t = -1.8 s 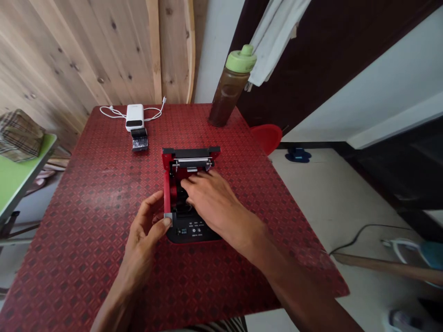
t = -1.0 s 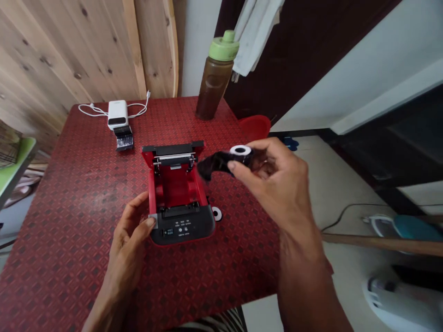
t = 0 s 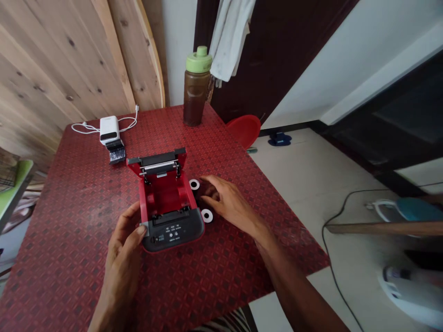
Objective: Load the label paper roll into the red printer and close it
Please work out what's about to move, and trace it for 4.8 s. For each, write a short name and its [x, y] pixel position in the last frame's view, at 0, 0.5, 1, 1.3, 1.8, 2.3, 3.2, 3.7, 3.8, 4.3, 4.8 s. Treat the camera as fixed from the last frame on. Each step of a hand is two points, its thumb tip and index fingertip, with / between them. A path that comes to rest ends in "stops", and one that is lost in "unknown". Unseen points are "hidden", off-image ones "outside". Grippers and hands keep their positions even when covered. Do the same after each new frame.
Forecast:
black label roll with white end: [206, 217] [209, 213] [206, 202] [162, 201] [163, 202] [160, 199] [160, 199] [160, 199] hidden hidden hidden
left hand: [146, 219]/[142, 203] [144, 220]/[142, 203] [144, 220]/[143, 203] [143, 221]/[143, 202] [145, 221]/[143, 202] [144, 220]/[143, 202] [126, 182]/[130, 174] [144, 182]/[137, 167] [147, 194]/[135, 176] [151, 206]/[142, 186] [146, 217]/[143, 196]
right hand: [205, 196]/[197, 183] [212, 218]/[206, 209] [203, 215]/[198, 204] [176, 206]/[167, 206] [172, 197]/[168, 203] [172, 203]/[162, 209] [170, 211]/[163, 217] [178, 224]/[165, 220] [178, 223]/[166, 220] [172, 224]/[166, 221] [185, 230]/[178, 209]

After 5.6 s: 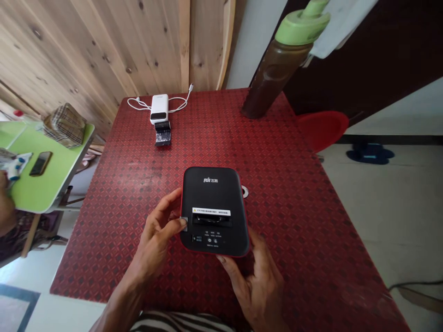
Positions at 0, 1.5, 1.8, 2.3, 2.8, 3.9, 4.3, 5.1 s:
red and black label printer: [213, 210] [212, 203] [211, 202] [207, 202] [207, 203] [211, 203] stops
black label roll with white end: [244, 192] [244, 192] [244, 192] [244, 192] [242, 193] [202, 200] [202, 198] [210, 211]
black label roll with white end: hidden [216, 202] [332, 221] [250, 236] stops
right hand: [225, 249]/[240, 225] [223, 203]/[214, 199] [304, 217]/[317, 210] [248, 243]/[243, 223] [245, 200]/[242, 182] [217, 204]/[206, 202] [214, 201]/[205, 201] [224, 215]/[201, 208]

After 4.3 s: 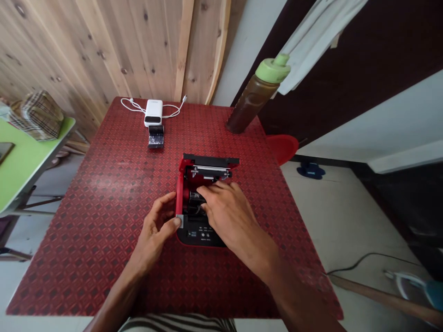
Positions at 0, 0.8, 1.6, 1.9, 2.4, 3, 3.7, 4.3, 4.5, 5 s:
black label roll with white end: [198, 197] [209, 207] [209, 207] [209, 207] [209, 207] [209, 207] [209, 207] [209, 207] [198, 192] [200, 193]
left hand: [180, 214]/[179, 195] [181, 214]/[180, 195] [189, 187]/[186, 185] [185, 205]/[178, 184] [186, 205]/[180, 184] [181, 216]/[180, 193] stops
right hand: [206, 201]/[197, 201] [217, 212]/[198, 205] [219, 230]/[211, 226] [219, 226]/[210, 224] [217, 226]/[212, 215] [248, 241]/[247, 228] [220, 243]/[241, 224] [202, 197]/[193, 196] [197, 191]/[187, 191] [197, 192]/[191, 191]

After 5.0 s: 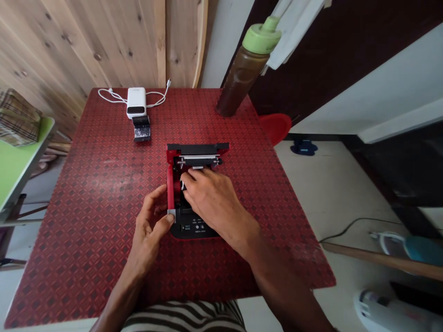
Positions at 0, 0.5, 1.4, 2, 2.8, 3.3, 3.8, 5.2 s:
black label roll with white end: [189, 185] [224, 186] [226, 180] [225, 171] stops
black label roll with white end: [232, 218] [232, 218] [232, 218] [230, 219] [190, 197] [189, 188] stops
right hand: [188, 184]/[182, 184] [221, 183]/[220, 179] [219, 182]/[223, 177] [221, 226]/[223, 213] [199, 198]/[192, 199] [199, 184]/[187, 182] [205, 188]/[191, 187] [198, 189]/[191, 192]

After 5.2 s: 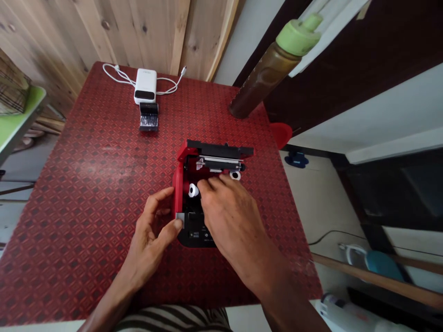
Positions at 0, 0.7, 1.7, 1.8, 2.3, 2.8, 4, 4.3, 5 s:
left hand: [182, 214]/[176, 190] [183, 214]/[176, 190] [189, 159]/[188, 142] [189, 145]/[197, 147] [189, 199]/[180, 176] [185, 200]/[177, 178] [180, 209]/[178, 189] [179, 209]/[176, 186] [175, 210]/[175, 189]
right hand: [207, 192]/[198, 194] [213, 197]/[194, 193] [228, 226]/[217, 238] [227, 230]/[216, 237] [227, 229]/[217, 230] [227, 232]/[224, 225] [227, 244]/[232, 220] [228, 244]/[232, 219] [193, 186]/[187, 189]

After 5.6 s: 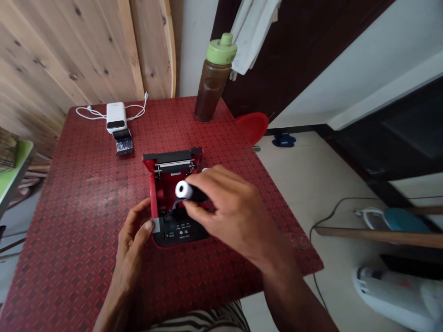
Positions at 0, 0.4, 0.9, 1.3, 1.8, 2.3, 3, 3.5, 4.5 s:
black label roll with white end: [206, 175] [206, 175] [206, 175] [206, 175] [225, 170] [236, 251] [175, 193] [174, 191] [174, 199]
black label roll with white end: [189, 192] [222, 204] [213, 206] [212, 203] stops
left hand: [151, 217]/[152, 200] [150, 217]/[151, 201] [152, 215]/[153, 200] [152, 215]/[153, 201] [150, 217]/[151, 201] [151, 217]/[153, 203] [152, 217]/[154, 202] [152, 218]/[154, 203] [137, 183]/[142, 170]
right hand: [190, 194]/[185, 193] [220, 210]/[219, 200] [215, 216]/[208, 200] [231, 189]/[224, 179] [214, 174]/[217, 169] [241, 260]/[223, 240] [181, 193]/[172, 189] [175, 186]/[169, 189] [191, 221]/[183, 226]

